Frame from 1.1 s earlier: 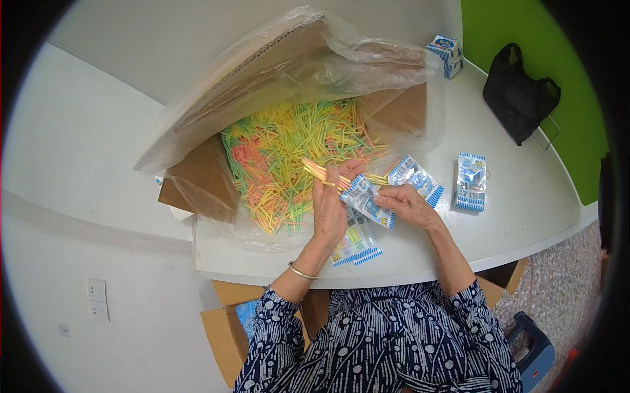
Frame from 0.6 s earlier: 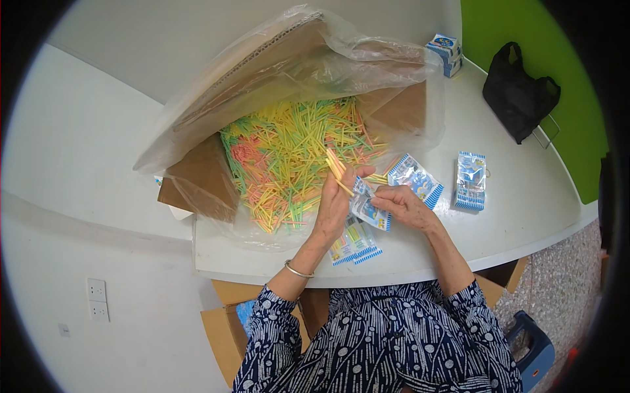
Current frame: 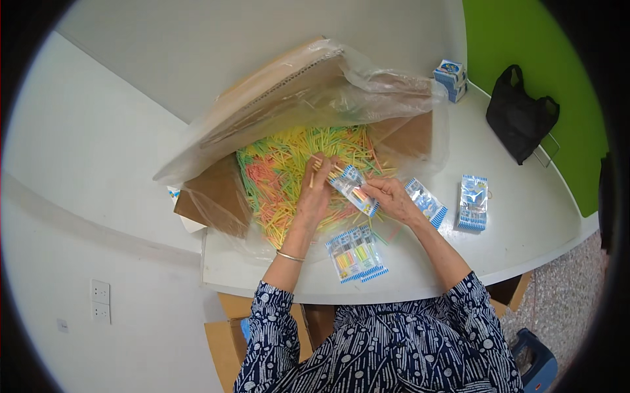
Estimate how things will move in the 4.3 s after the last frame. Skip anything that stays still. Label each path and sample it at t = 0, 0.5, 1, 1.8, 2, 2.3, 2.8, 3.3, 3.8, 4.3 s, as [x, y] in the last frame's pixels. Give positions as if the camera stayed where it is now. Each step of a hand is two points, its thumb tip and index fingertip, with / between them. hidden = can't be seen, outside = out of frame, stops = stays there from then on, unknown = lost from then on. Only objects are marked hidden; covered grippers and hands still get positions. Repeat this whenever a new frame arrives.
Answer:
blue and white clear packet: [354, 191] [358, 188] [364, 196] [395, 185] [398, 188] [394, 194] [384, 207] [381, 212] [381, 213] [355, 240]
bunch of orange and yellow candy sticks: [335, 175] [359, 191] [369, 202] [399, 191] [400, 193] [396, 199] [387, 213] [384, 217] [381, 220] [357, 245]
small bunch of yellow candy sticks: hidden hidden hidden hidden hidden hidden [354, 167] [365, 184] [376, 206] [355, 241]
blue and white clear packet: [424, 201] [424, 201] [424, 201] [424, 201] [424, 201] [424, 201] [424, 201] [424, 201] [424, 201] [411, 202]
left hand: [324, 161]/[329, 156] [348, 174]/[351, 163] [334, 162]/[330, 150] [346, 213]/[342, 201] [354, 209]/[355, 197] [352, 208]/[355, 193] [352, 165]/[343, 148] [364, 183]/[359, 170] [371, 195]/[371, 189] [353, 232]/[348, 215]
right hand: [365, 189]/[363, 196] [366, 186]/[360, 189] [372, 196]/[367, 194] [398, 192]/[394, 181] [399, 196]/[394, 184] [395, 201]/[390, 191] [387, 211]/[381, 204] [385, 216]/[377, 208] [383, 216]/[375, 208] [403, 209]/[404, 198]

